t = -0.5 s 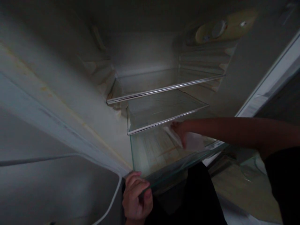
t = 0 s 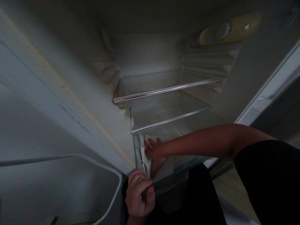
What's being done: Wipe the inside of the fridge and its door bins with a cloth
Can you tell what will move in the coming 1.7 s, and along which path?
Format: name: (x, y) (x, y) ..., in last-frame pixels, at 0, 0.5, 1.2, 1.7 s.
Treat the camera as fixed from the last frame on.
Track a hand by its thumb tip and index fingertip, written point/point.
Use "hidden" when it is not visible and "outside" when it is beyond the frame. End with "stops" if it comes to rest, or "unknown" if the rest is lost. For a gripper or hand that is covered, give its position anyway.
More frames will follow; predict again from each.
white wiping cloth: (152, 157) (192, 130) (159, 157) (182, 147)
right hand: (157, 176)/(142, 151) (196, 140)/(184, 124) (174, 169)/(161, 178) (206, 153)/(183, 154)

